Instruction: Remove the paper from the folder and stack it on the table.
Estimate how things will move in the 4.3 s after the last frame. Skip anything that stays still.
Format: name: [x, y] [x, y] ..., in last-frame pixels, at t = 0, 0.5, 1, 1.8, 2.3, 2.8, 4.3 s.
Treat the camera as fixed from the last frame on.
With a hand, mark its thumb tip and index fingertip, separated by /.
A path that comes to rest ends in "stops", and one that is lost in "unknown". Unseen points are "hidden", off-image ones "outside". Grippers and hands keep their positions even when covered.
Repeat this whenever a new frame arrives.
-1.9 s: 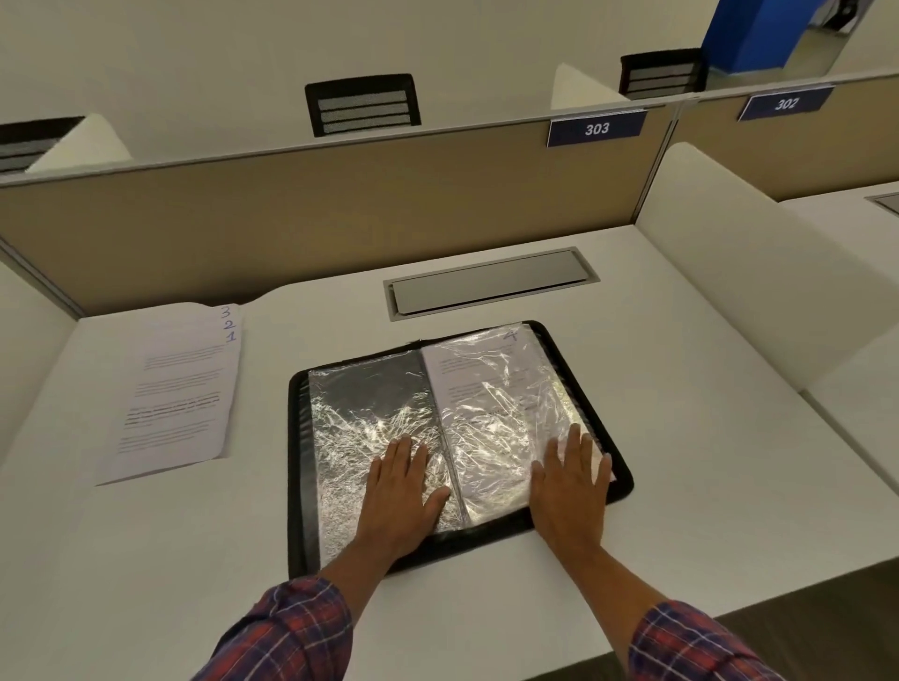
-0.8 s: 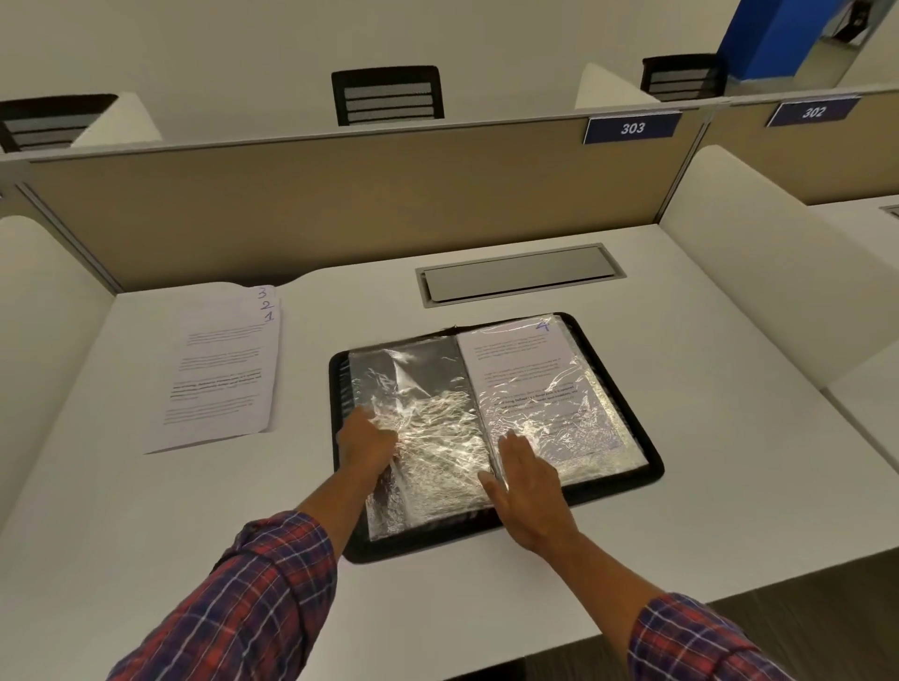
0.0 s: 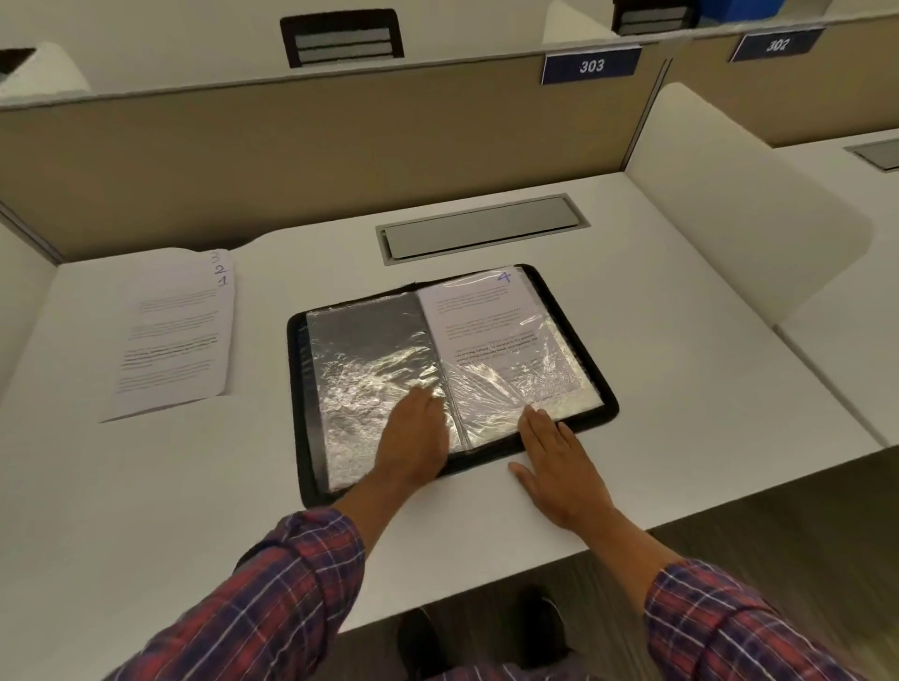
printed sheet marked 4: [494, 344] [494, 344] [494, 344] [505, 345] [518, 378] [520, 381] [535, 592]
left hand: [446, 425]/[447, 408] [509, 436]/[503, 429] [506, 421]/[502, 423] [505, 420]/[505, 410] [517, 458]/[511, 452] [522, 458]/[511, 435] [480, 578]/[467, 574]
right hand: [517, 462]/[529, 416] [566, 466]/[575, 418] [554, 466]/[553, 420] [526, 461]/[531, 407] [566, 480]/[569, 438] [591, 421]/[596, 415] [595, 541]/[587, 537]

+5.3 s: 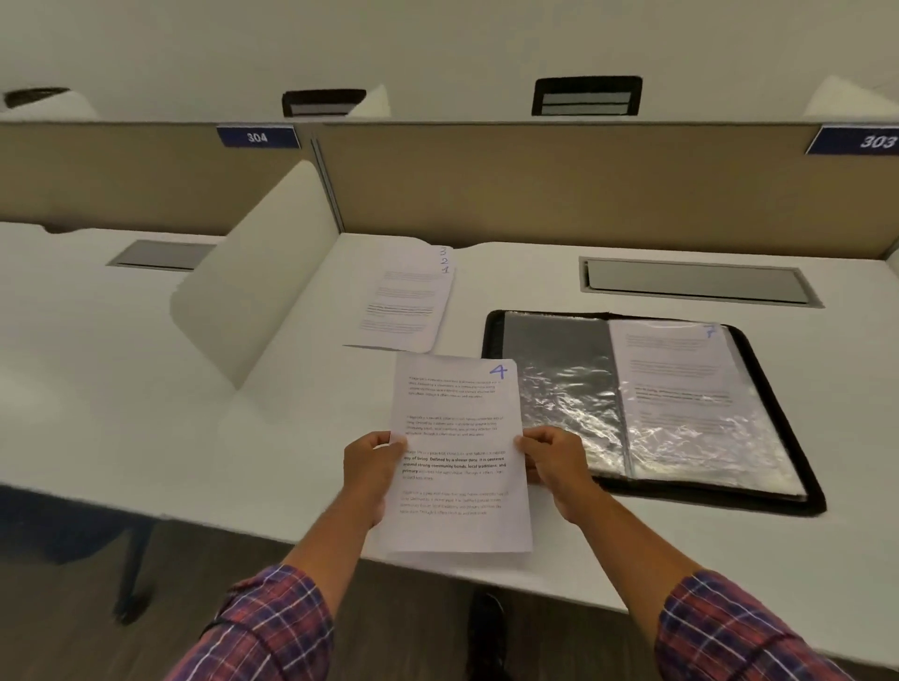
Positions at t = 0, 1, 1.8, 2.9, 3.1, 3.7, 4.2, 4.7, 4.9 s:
printed sheet marked 4: [457, 451] [401, 313] stops
clear plastic sleeve: [698, 400] [698, 400] [698, 400] [698, 400] [698, 400] [688, 408] [645, 368] [558, 379] [554, 389]
left hand: [404, 445]/[406, 440] [359, 302]/[363, 309] [369, 303]/[356, 298] [528, 368]/[504, 337] [562, 385]/[537, 349] [598, 411]/[574, 378] [630, 360]/[596, 361] [552, 376]/[536, 360] [520, 377]/[510, 361]
right hand: [519, 443]/[518, 444] [444, 310]/[443, 310] [443, 314]/[452, 311] [571, 382]/[594, 357] [618, 400]/[646, 377] [710, 445]/[741, 445] [645, 401]/[653, 380] [585, 411]/[600, 383] [609, 423]/[634, 410]

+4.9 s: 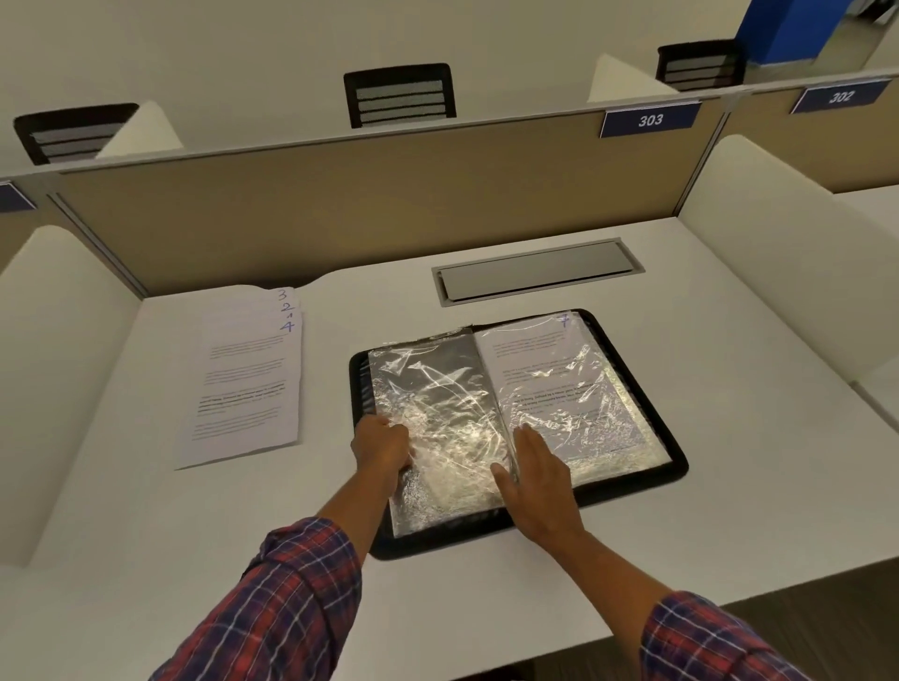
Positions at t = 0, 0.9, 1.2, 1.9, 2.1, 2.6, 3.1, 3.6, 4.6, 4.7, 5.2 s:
printed sheet marked 7: [558, 392] [558, 392] [558, 392] [558, 392] [558, 392] [558, 392] [556, 389] [569, 421] [613, 542] [613, 567] [608, 628]
left hand: [398, 435]/[384, 418] [488, 471]/[463, 431] [565, 500]/[555, 464] [573, 467]/[568, 471] [568, 460]/[572, 472] [565, 458]/[569, 463] [569, 462]/[570, 459] [583, 513]/[578, 496] outside/[617, 672] outside [548, 655]/[511, 608]
right hand: [498, 465]/[519, 433] [560, 506]/[577, 465] [593, 514]/[610, 472] [618, 512]/[616, 474] [606, 513]/[599, 476] [593, 486]/[586, 469] [580, 499]/[590, 447] [621, 537]/[621, 491] [658, 507]/[658, 501] [654, 530]/[651, 523] [673, 612]/[664, 595]

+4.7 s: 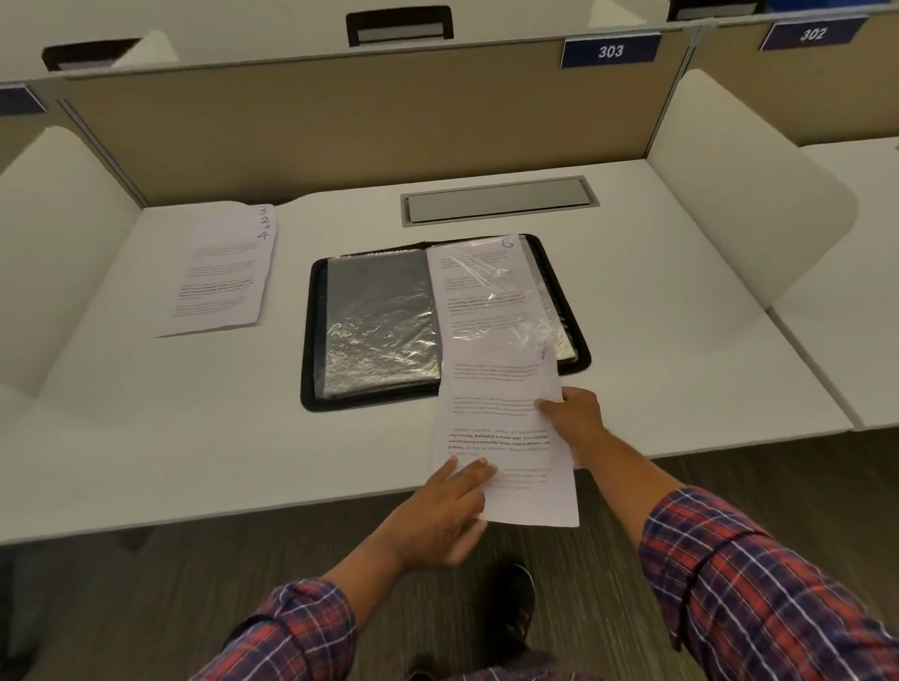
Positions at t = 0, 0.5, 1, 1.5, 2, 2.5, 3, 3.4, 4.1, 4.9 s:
printed sheet marked 7: [503, 431] [483, 467] [430, 447] [352, 376] [270, 341] [219, 302] [224, 290] stops
left hand: [483, 522]/[479, 510] [415, 463]/[399, 439] [357, 429]/[362, 426] [282, 361]/[283, 356] [210, 329]/[213, 326] [165, 287]/[168, 287] [179, 275]/[176, 275] [182, 278]/[168, 273] [280, 289]/[264, 271] [423, 330]/[405, 300]
right hand: [539, 401]/[539, 397] [525, 446]/[521, 434] [461, 413]/[462, 404] [394, 348]/[393, 345] [325, 320]/[324, 320] [263, 281]/[262, 283] [267, 273]/[269, 276] [264, 274]/[277, 275] [328, 294]/[351, 263] [484, 336]/[518, 318]

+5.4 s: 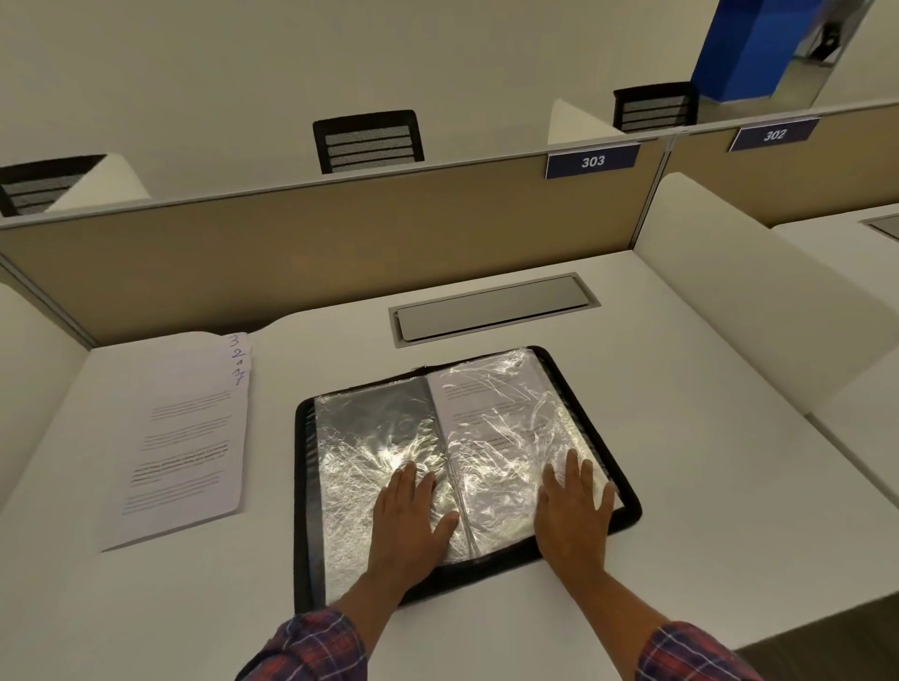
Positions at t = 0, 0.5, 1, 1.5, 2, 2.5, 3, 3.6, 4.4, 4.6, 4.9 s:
printed sheet marked 6: [506, 433] [506, 433] [506, 433] [506, 433] [506, 433] [506, 433] [506, 433] [506, 433] [517, 465] [523, 470] [523, 492]
clear plastic sleeve: [520, 441] [464, 426] [360, 478] [385, 481] stops
left hand: [454, 510]/[433, 472] [445, 437]/[429, 448] [351, 472]/[355, 471] [325, 505]/[323, 485] [439, 519]/[444, 500] [521, 530]/[516, 534] [519, 520]/[516, 521] [509, 513]/[514, 514] [535, 576]/[524, 545] [533, 570]/[527, 560] [544, 602]/[539, 590]
right hand: [547, 496]/[552, 481] [458, 498]/[459, 469] [392, 533]/[407, 482] [461, 555]/[484, 504] [529, 560]/[540, 515] [592, 554]/[598, 503] [581, 560]/[578, 511] [541, 558]/[534, 518] [570, 592]/[567, 536] [588, 567]/[586, 527] [610, 520]/[622, 502]

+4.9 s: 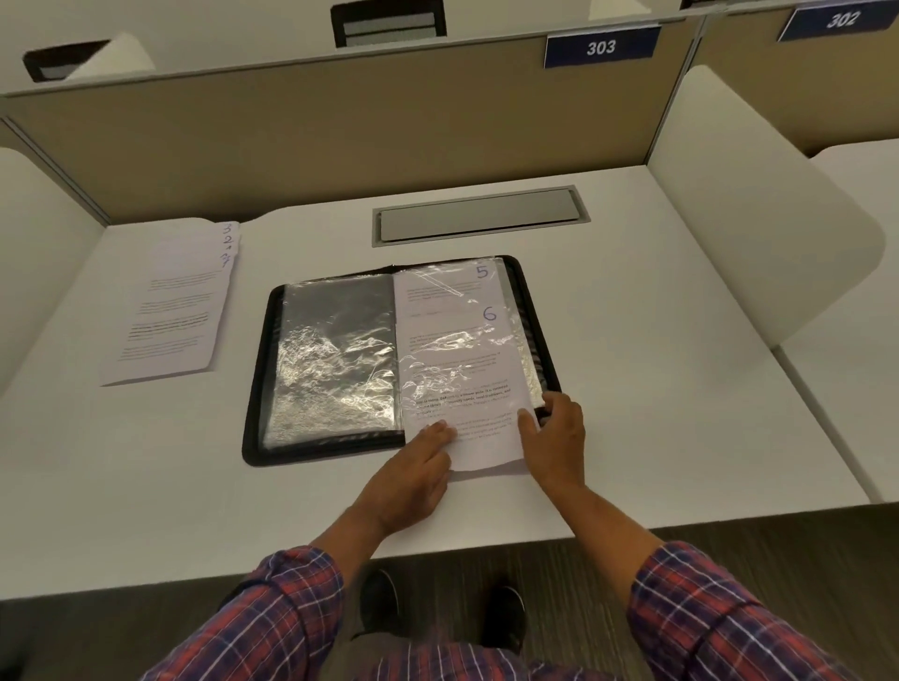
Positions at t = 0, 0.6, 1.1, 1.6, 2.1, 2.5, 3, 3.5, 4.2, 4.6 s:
printed sheet marked 6: [464, 388] [474, 437] [478, 481] [463, 516] [400, 490] [338, 426] [256, 380] [190, 341] stops
left hand: [447, 471]/[447, 462] [446, 515]/[436, 477] [398, 476]/[389, 474] [371, 537]/[372, 530] [299, 521]/[304, 521] [244, 455]/[246, 447] [155, 386]/[157, 382] [100, 331]/[103, 326] [115, 314]/[104, 309] [110, 320]/[92, 314]
right hand: [523, 412]/[541, 400] [516, 422]/[519, 424] [522, 481]/[521, 475] [511, 521]/[510, 518] [441, 494]/[441, 493] [382, 417]/[382, 414] [285, 352]/[286, 351] [209, 309]/[208, 306] [205, 311]/[206, 311] [202, 311]/[209, 313]

